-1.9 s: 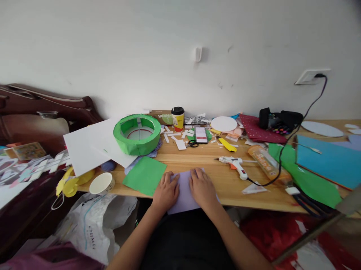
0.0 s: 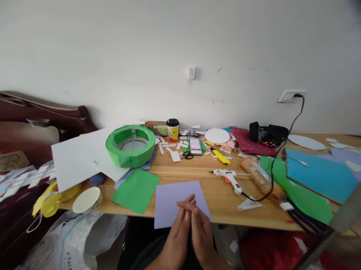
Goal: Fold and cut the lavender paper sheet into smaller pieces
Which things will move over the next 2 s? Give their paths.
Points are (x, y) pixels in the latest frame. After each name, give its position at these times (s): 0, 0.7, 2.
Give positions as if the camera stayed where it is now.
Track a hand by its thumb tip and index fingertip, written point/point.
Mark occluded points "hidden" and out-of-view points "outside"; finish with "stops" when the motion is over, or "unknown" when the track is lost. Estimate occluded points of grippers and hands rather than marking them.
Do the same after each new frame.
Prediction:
left hand: (188, 214)/(192, 198) (167, 206)/(178, 193) (175, 211)/(181, 216)
right hand: (195, 206)/(179, 204) (174, 231)/(172, 206) (176, 242)/(166, 219)

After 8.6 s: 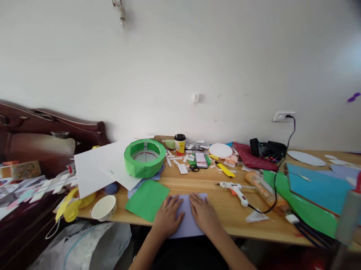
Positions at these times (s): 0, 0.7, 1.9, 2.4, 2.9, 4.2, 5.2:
right hand: (193, 204)/(188, 196) (190, 208)/(184, 200) (192, 207)/(187, 196) (192, 206)/(187, 197) (192, 207)/(187, 197) (194, 204)/(191, 194) (204, 240)/(198, 227)

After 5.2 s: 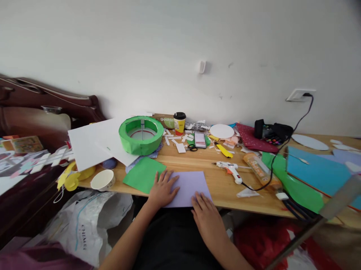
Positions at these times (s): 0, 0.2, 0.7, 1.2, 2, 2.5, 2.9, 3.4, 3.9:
lavender paper sheet: (186, 189) (186, 187) (189, 187) (176, 189) (179, 185) (180, 185) (182, 184) (182, 180) (181, 181)
yellow utility knife: (225, 151) (225, 151) (225, 151) (225, 151) (225, 151) (225, 151) (219, 143) (188, 169) (181, 170)
left hand: (178, 188)/(178, 177) (171, 184)/(174, 176) (181, 197)/(173, 178) (157, 181)/(154, 174) (168, 193)/(179, 185) (180, 196)/(185, 186) (180, 189)/(183, 178) (180, 180)/(179, 169) (176, 174)/(175, 166)
right hand: (195, 210)/(190, 199) (200, 203)/(193, 200) (181, 200)/(182, 207) (198, 185)/(198, 191) (206, 186)/(207, 183) (219, 156)/(221, 157) (220, 148)/(224, 145) (193, 178)/(193, 168) (183, 174)/(185, 166)

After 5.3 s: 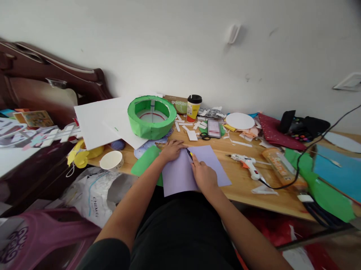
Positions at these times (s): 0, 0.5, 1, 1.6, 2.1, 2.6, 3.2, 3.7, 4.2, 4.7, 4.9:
yellow utility knife: (191, 156) (191, 154) (191, 155) (191, 156) (192, 157) (193, 159) (195, 163) (198, 169) (201, 175) (207, 187) (210, 192)
left hand: (180, 148)/(187, 146) (184, 149)/(188, 144) (185, 149)/(189, 146) (185, 151)/(188, 147) (185, 151)/(188, 148) (185, 150)/(188, 147) (188, 154)/(189, 147) (188, 155)/(189, 147) unknown
right hand: (193, 164)/(193, 155) (193, 161)/(193, 152) (192, 163)/(192, 153) (193, 164)/(193, 154) (193, 165)/(193, 156) (195, 169)/(195, 158) (198, 176)/(198, 164) (201, 184)/(200, 170) (204, 192)/(203, 177) (212, 207)/(209, 190) (215, 215)/(211, 197)

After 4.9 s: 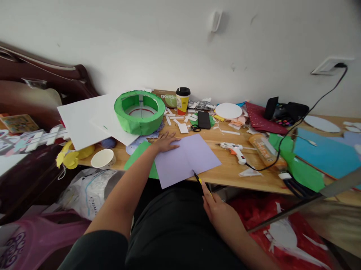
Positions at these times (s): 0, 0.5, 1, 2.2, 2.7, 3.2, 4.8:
lavender paper sheet: (186, 160) (186, 160) (183, 158) (166, 164) (163, 160) (161, 158) (177, 162)
lavender paper half: hidden hidden hidden (196, 164) (197, 163) (192, 158) (186, 157)
yellow utility knife: (199, 179) (248, 190) (229, 127) (235, 130) stops
small green paper sheet: (141, 158) (141, 158) (141, 158) (141, 158) (141, 158) (141, 158) (79, 105)
left hand: (179, 146)/(180, 139) (176, 142)/(182, 138) (188, 185)/(197, 174) (177, 152)/(179, 144) (178, 153)/(181, 144) (160, 178)/(167, 171) (75, 114)/(74, 117)
right hand: (206, 200)/(202, 184) (249, 198)/(243, 176) (234, 126)/(230, 123) (180, 155)/(183, 145) (186, 172)/(187, 156) (202, 176)/(192, 164) (194, 180)/(180, 172)

